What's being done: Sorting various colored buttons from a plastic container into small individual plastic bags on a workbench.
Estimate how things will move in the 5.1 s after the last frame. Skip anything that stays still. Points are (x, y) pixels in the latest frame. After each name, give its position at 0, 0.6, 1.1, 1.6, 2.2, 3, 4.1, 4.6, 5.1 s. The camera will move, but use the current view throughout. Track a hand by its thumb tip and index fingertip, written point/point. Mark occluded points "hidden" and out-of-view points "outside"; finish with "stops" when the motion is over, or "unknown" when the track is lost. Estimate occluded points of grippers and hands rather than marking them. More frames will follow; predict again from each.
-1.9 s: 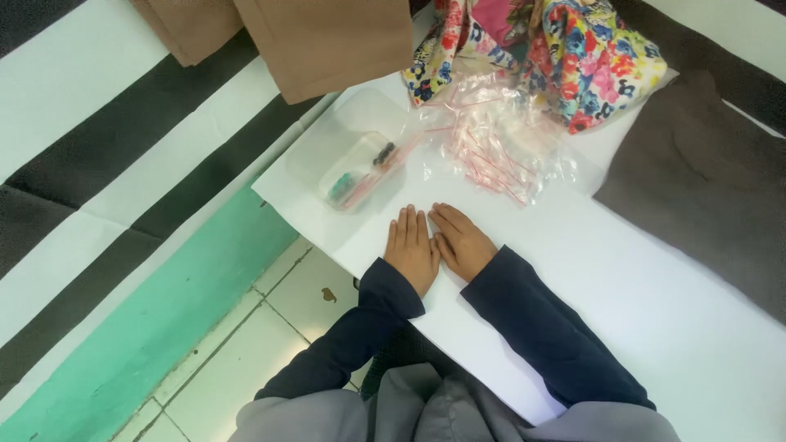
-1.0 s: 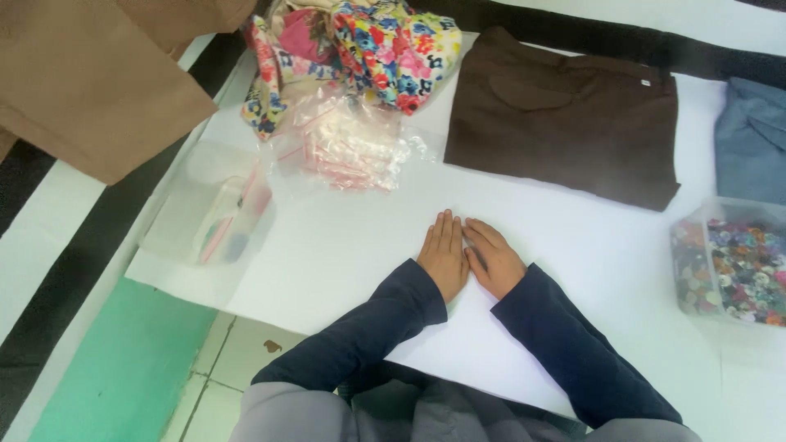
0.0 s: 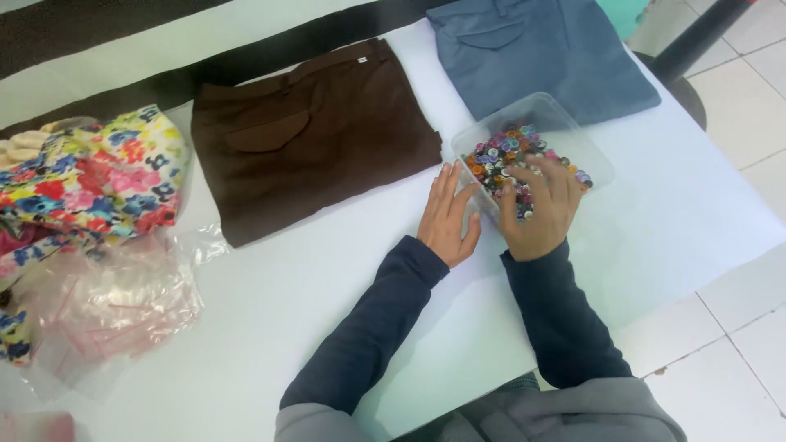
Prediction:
left hand: (477, 212)/(478, 182) (512, 185)/(496, 141) (496, 169)/(490, 165) (494, 157)/(493, 162) (504, 148)/(510, 130) (505, 156)/(499, 140) (507, 165)/(504, 164) (517, 177)/(506, 164) (501, 155)/(502, 146)
right hand: (509, 179)/(507, 171) (532, 152)/(528, 136) (527, 164)/(522, 138) (531, 152)/(519, 150) (537, 158)/(529, 139) (530, 166)/(520, 158) (533, 168)/(525, 156) (521, 174)/(515, 157) (540, 160)/(529, 153)

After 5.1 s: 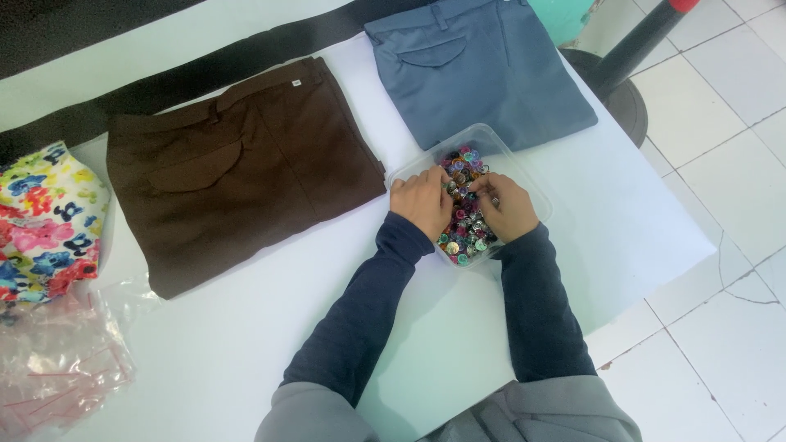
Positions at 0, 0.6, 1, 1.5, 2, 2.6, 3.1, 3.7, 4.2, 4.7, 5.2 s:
small round brown button: hidden hidden hidden hidden hidden (466, 187) (429, 205) (359, 263) stops
left hand: (444, 192)/(444, 183) (456, 209)/(453, 208) (451, 207)/(447, 209) (451, 204)/(448, 202) (456, 206)/(448, 208) (462, 192)/(459, 190) (427, 208)/(426, 209) (353, 264)/(350, 270) (345, 258)/(343, 261) (341, 260)/(340, 258) (427, 280)/(430, 272)
right hand: (484, 194)/(473, 187) (476, 194)/(466, 186) (466, 207)/(464, 203) (461, 220)/(461, 209) (468, 209)/(468, 211) (473, 188)/(467, 191) (434, 214)/(433, 207) (365, 269)/(358, 263) (356, 266)/(351, 258) (361, 263)/(356, 256) (441, 242)/(439, 234)

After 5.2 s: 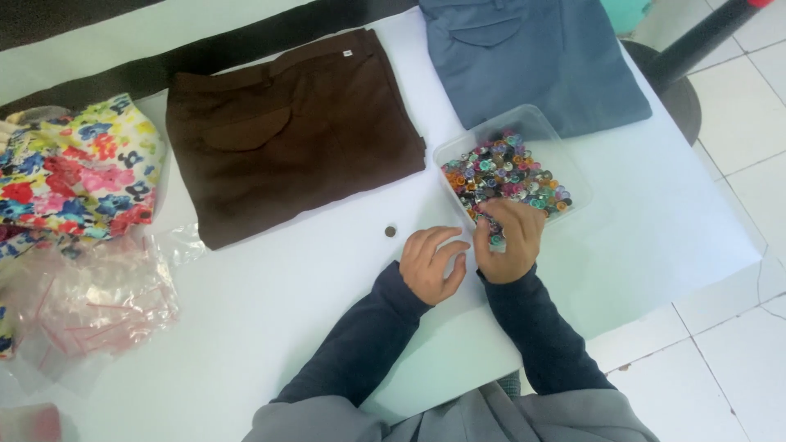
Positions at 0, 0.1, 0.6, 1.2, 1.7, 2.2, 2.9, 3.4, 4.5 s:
left hand: (462, 253)/(466, 244) (493, 232)/(498, 225) (483, 208)/(485, 191) (486, 202)/(491, 180) (489, 199)/(490, 186) (491, 200)/(496, 191) (491, 206)/(500, 182) (500, 211)/(500, 187) (394, 260)/(392, 253)
right hand: (483, 214)/(482, 206) (516, 190)/(506, 181) (501, 210)/(496, 186) (513, 195)/(509, 183) (524, 185)/(512, 173) (521, 192)/(514, 169) (514, 189)/(509, 181) (514, 184)/(515, 187) (397, 251)/(394, 236)

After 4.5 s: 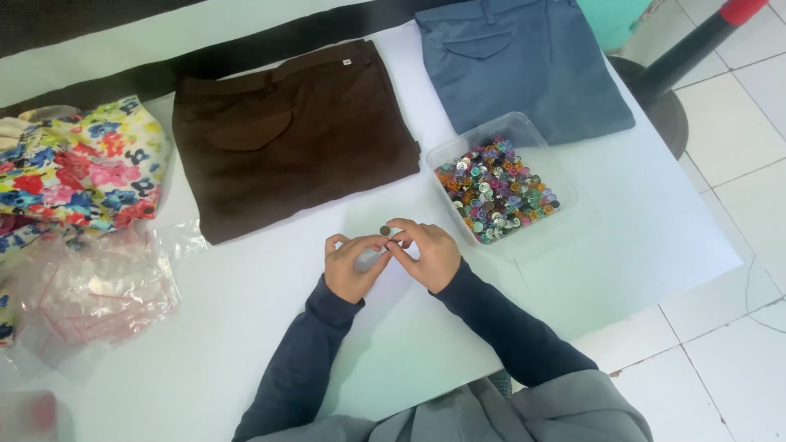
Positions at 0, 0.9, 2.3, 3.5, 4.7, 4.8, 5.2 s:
small round brown button: (388, 244) (367, 235) hidden (369, 232) stops
small round brown button: hidden hidden hidden hidden (371, 236) (356, 240) (347, 240)
left hand: (388, 252)/(387, 244) (363, 243)/(361, 231) (397, 239)/(401, 229) (488, 197)/(486, 197) (369, 238)/(372, 231) (353, 241)/(356, 236) (342, 240)/(345, 236)
right hand: (391, 242)/(388, 227) (376, 237)/(380, 224) (435, 250)/(428, 238) (498, 202)/(497, 193) (375, 240)/(371, 236) (368, 242)/(364, 233) (375, 240)/(372, 220)

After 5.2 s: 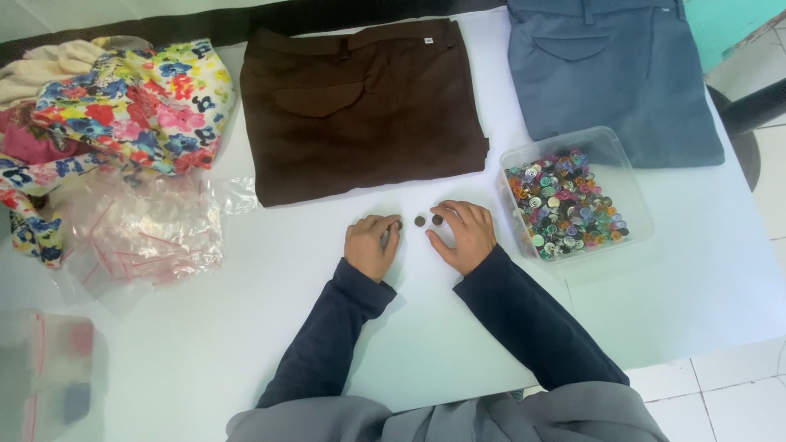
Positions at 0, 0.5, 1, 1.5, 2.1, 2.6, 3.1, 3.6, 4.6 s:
left hand: (395, 224)/(398, 220) (404, 228)/(398, 216) (398, 227)/(398, 221) (399, 228)/(397, 218) (399, 228)/(398, 221) (400, 229)/(396, 218) (400, 232)/(394, 216) (423, 240)/(424, 225) (530, 213)/(530, 221)
right hand: (429, 231)/(431, 210) (435, 225)/(435, 212) (431, 226)/(430, 207) (420, 239)/(414, 222) (419, 239)/(414, 218) (435, 225)/(439, 205) (436, 226)/(439, 208) (442, 259)/(447, 235) (541, 232)/(553, 199)

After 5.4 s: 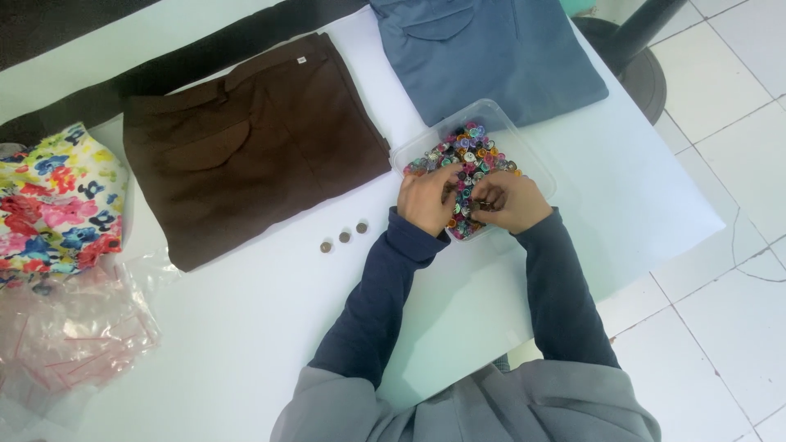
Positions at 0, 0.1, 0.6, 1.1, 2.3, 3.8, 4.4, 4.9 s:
small round brown button: hidden hidden hidden (470, 189) (304, 257) (302, 262) (301, 262) (294, 265)
left hand: (452, 192)/(459, 169) (452, 193)/(461, 173) (457, 201)/(460, 189) (467, 200)/(466, 191) (308, 263)/(303, 254) (308, 266)/(299, 258) (308, 266)/(297, 255) (304, 269)/(291, 255)
right hand: (472, 214)/(476, 194) (470, 217)/(471, 198) (478, 193)/(474, 190) (472, 189)/(470, 182) (322, 255)/(317, 245) (360, 240)/(353, 229) (357, 241)/(350, 225) (365, 254)/(358, 229)

